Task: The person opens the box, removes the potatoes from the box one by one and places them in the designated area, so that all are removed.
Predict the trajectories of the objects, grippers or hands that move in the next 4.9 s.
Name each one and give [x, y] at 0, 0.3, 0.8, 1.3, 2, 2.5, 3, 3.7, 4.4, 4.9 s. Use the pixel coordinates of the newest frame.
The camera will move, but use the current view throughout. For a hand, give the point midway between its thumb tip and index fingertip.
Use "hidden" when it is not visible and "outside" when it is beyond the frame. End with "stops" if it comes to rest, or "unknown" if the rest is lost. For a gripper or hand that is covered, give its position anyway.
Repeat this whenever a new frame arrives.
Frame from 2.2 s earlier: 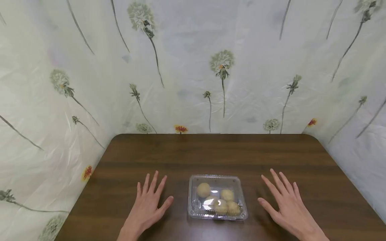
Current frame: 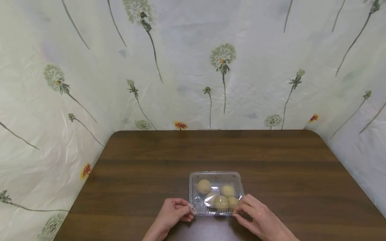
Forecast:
clear plastic clamshell box: [217, 193] [217, 193] [217, 193] [216, 185] stops
left hand: [199, 206] [198, 205] [200, 199] stops
right hand: [240, 212] [242, 208] [247, 198] [261, 187] [245, 198] [238, 200] [235, 201] stops

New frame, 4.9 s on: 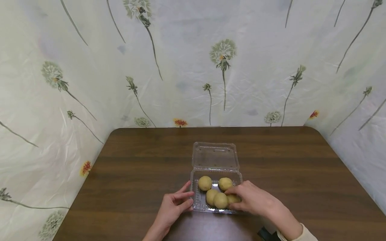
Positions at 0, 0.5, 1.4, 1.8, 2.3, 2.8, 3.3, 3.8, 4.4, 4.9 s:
small yellow potato: [233, 201] [230, 198] [235, 193] [238, 190] [242, 186] [246, 181] [248, 179] [253, 178] [256, 177] [258, 176]
right hand: [233, 198] [233, 194] [242, 186] [246, 183] [250, 179] [254, 174] [257, 172] [261, 171] [264, 171] [266, 170]

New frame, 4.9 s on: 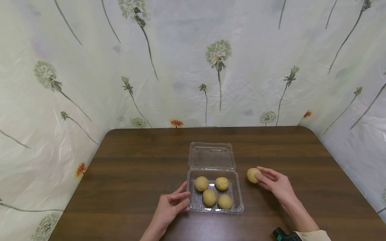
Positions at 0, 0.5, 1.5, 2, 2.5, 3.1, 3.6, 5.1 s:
right hand: [262, 169] [264, 169] [266, 166] [265, 167] [267, 167] [267, 168] [269, 168] [270, 180]

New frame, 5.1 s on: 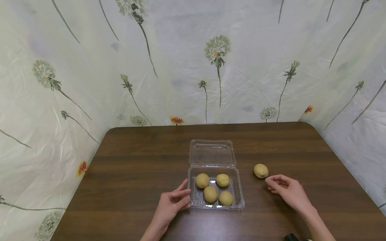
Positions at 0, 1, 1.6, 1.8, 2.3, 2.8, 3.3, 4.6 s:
right hand: [271, 177] [260, 181] [252, 184] [249, 185] [247, 185] [238, 187] [233, 189] [227, 193]

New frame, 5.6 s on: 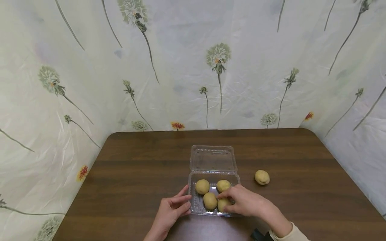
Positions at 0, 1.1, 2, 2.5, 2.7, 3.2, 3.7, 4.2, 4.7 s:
small yellow potato: [224, 205] [224, 202] [225, 201] [228, 198] [228, 198] [232, 197] [236, 196] [239, 195] [242, 195]
right hand: [225, 201] [225, 197] [231, 196] [234, 191] [235, 191] [239, 191] [243, 189] [246, 187] [248, 189]

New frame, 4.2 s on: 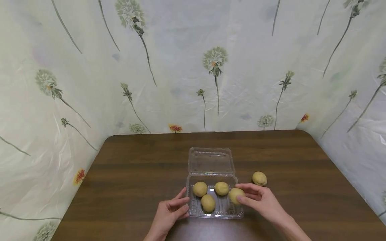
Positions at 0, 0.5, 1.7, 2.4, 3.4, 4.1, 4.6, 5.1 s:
small yellow potato: [236, 196] [239, 197] [248, 197] [258, 195] [270, 192] [273, 191] [276, 188] [276, 186]
right hand: [243, 189] [245, 190] [254, 190] [264, 188] [275, 185] [279, 183] [282, 180] [281, 179]

